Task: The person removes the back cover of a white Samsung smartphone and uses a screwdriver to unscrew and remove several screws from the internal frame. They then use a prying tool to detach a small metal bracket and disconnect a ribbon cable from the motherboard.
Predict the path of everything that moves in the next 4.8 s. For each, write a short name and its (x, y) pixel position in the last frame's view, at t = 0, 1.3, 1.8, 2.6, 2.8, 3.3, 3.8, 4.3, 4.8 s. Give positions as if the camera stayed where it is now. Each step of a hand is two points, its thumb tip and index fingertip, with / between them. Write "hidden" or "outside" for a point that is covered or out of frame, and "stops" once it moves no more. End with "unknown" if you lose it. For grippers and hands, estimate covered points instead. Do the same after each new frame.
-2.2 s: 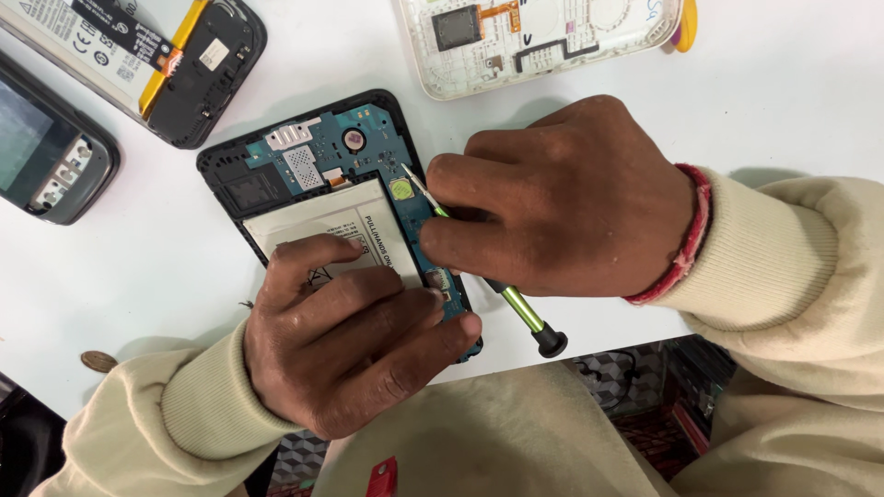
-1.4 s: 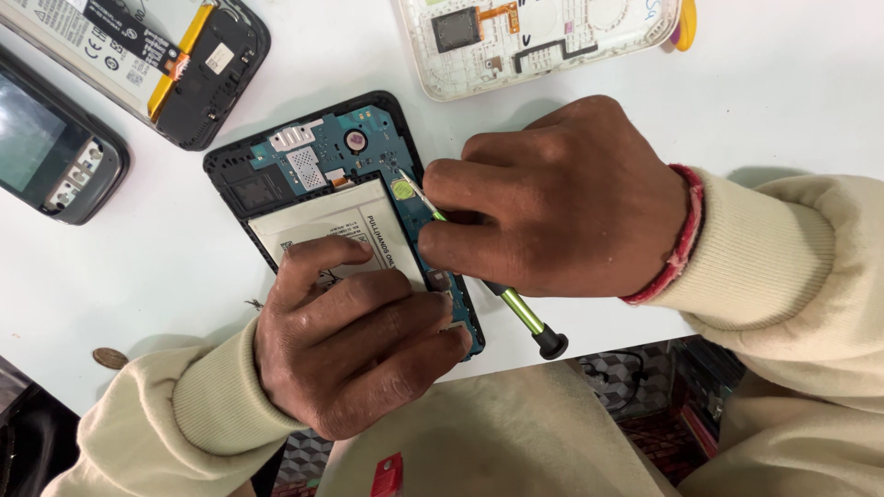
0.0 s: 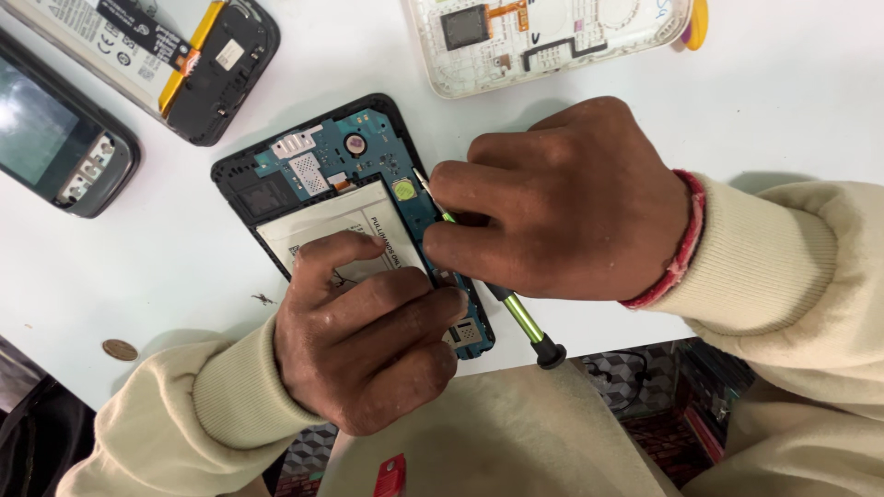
green and black screwdriver: (495, 283) (478, 352) (483, 345) (495, 310) (506, 292) (516, 289) (499, 287) stops
opened Samsung device with blue motherboard and white battery: (352, 248) (306, 261) (294, 276) (306, 277) (319, 272) (327, 271) (331, 266) (336, 261) (342, 255)
left hand: (431, 343)/(419, 355) (294, 257)/(309, 193) (334, 320)/(307, 206) (363, 313)/(340, 237) (392, 346)/(350, 280) (386, 319)/(379, 307) (401, 314)/(406, 313) (409, 304)/(396, 308) (412, 304)/(396, 311)
right hand: (469, 225)/(470, 231) (445, 311)/(415, 299) (431, 318)/(425, 302) (424, 274)/(412, 279) (433, 255)/(420, 263) (440, 256)/(419, 263) (419, 272)/(395, 276) (425, 268)/(406, 268) (433, 278)/(413, 277)

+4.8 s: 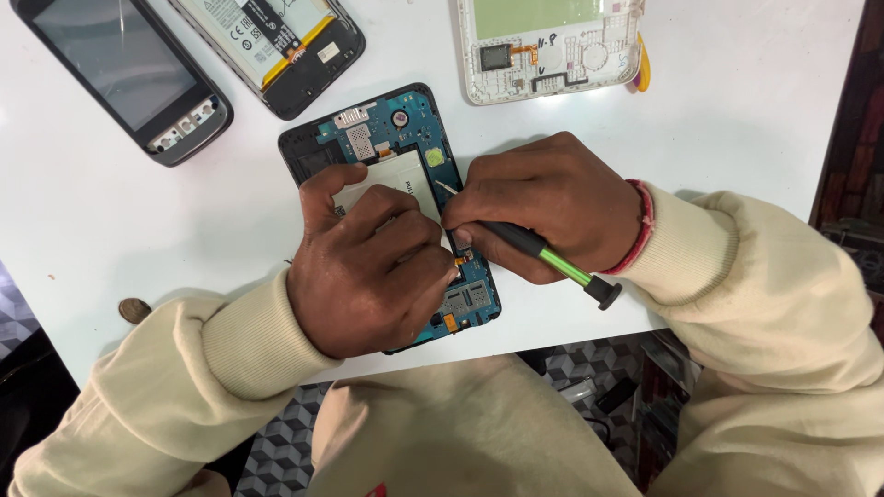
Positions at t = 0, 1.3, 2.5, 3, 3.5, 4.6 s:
left hand: (440, 267)/(430, 268) (444, 270)/(434, 273) (445, 272)/(449, 268) (446, 266)/(444, 265) (443, 275)/(444, 270) (436, 263)/(453, 252)

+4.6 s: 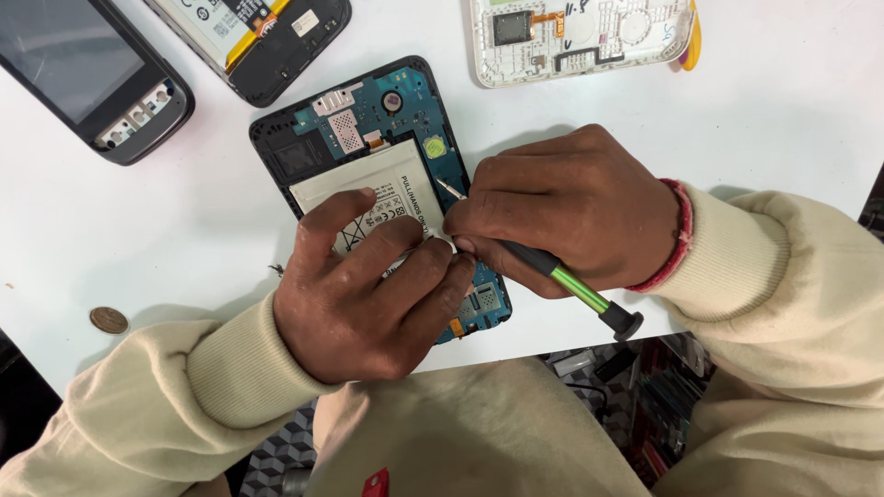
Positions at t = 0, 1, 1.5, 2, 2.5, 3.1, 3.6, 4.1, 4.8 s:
green and black screwdriver: (536, 258) (535, 258) (563, 247) (597, 230) (580, 258) (578, 260) (575, 259) (579, 277) (573, 283)
left hand: (437, 267)/(457, 256) (464, 274)/(460, 258) (440, 278)/(460, 264) (446, 278)/(464, 263) (451, 274)/(465, 258) (455, 279)/(466, 260) stops
right hand: (467, 262)/(466, 228) (471, 258)/(467, 226) (478, 235)/(493, 213) (555, 261)/(539, 247) (540, 272)/(532, 263) (536, 273)/(534, 263) (539, 268)/(529, 263) (551, 279)/(542, 279) (545, 282)/(536, 283)

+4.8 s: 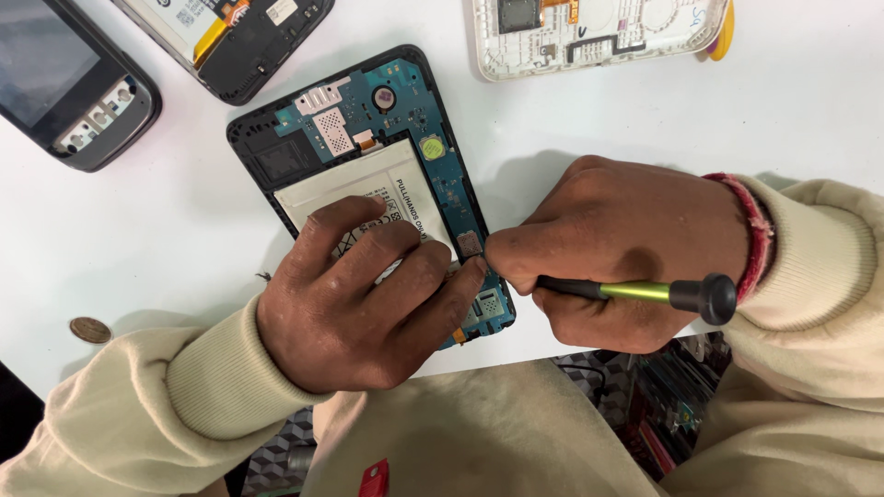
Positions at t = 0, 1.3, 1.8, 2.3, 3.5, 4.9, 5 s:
green and black screwdriver: (591, 289) (568, 310) (563, 308) (585, 303) (577, 321) (578, 330) (576, 331)
opened Samsung device with blue motherboard and white battery: (373, 211) (368, 207) (363, 212) (364, 214) (365, 211) (354, 207) (352, 209)
left hand: (460, 286)/(471, 264) (454, 278)/(454, 266) (453, 279)/(450, 270) (460, 280)/(457, 277) (471, 279)/(446, 285) (452, 276)/(449, 265) (448, 274)/(446, 264)
right hand: (559, 286)/(551, 289) (543, 306)/(539, 291) (538, 290)/(533, 288) (563, 292)/(559, 300) (559, 310)/(522, 308) (557, 315)/(552, 319) (555, 316)/(547, 318)

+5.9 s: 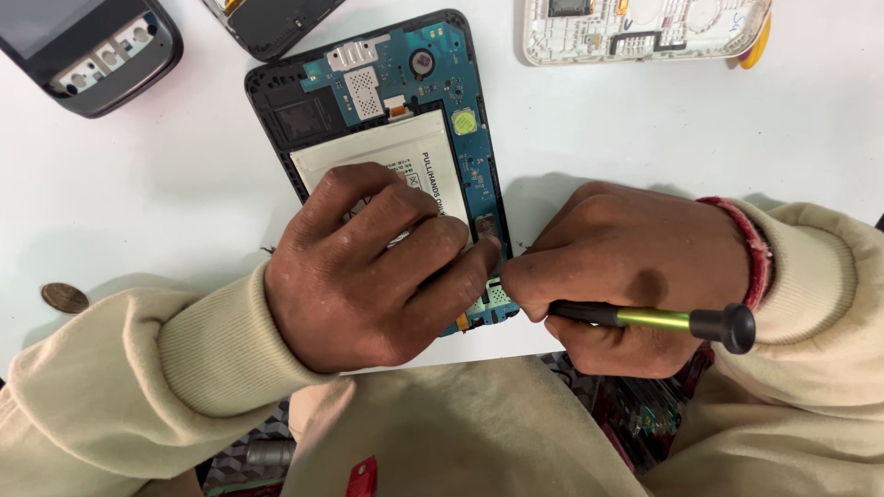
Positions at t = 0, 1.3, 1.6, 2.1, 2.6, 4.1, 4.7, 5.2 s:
green and black screwdriver: (608, 315) (595, 332) (567, 351) (554, 355) (551, 366) (609, 267) (591, 143) (550, 203)
opened Samsung device with blue motherboard and white battery: (387, 184) (382, 193) (369, 203) (374, 198) (372, 195) (331, 165) stops
left hand: (473, 257)/(474, 250) (456, 257)/(458, 242) (445, 306)/(478, 248) (416, 312)/(456, 261) (420, 311)/(452, 260) (437, 275)/(451, 199) stops
right hand: (570, 313)/(574, 312) (543, 325)/(547, 329) (499, 356)/(508, 346) (491, 364)/(536, 332) (489, 390)/(514, 336) (619, 298)/(562, 265) (584, 182)/outside (527, 241)/(588, 119)

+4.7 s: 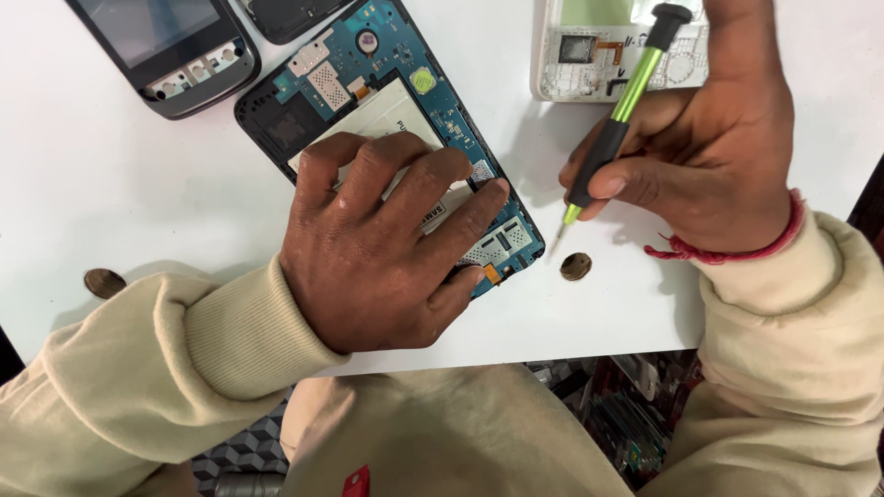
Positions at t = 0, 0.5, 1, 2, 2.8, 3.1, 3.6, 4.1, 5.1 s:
green and black screwdriver: (609, 139) (574, 192) (566, 199) (576, 229) (581, 247) (584, 211) (571, 123) (539, 149) (539, 149)
small orange ribbon cable piece: (492, 275) (492, 275) (492, 275) (487, 272) hidden hidden (515, 302) stops
left hand: (474, 260)/(491, 188) (473, 263)/(493, 185) (486, 286)/(499, 192) (491, 298)/(504, 196) (486, 280)/(494, 262) (496, 284)/(474, 287) (478, 320)/(483, 325) (465, 312)/(469, 328) (485, 306)/(496, 306)
right hand: (603, 172)/outside (548, 230)/(607, 121) (548, 227)/(606, 153) (558, 265)/(617, 211) (571, 289)/(612, 222) (563, 250)/(622, 185) (589, 147)/(629, 119) (503, 323)/(498, 297) (498, 312)/(509, 285)

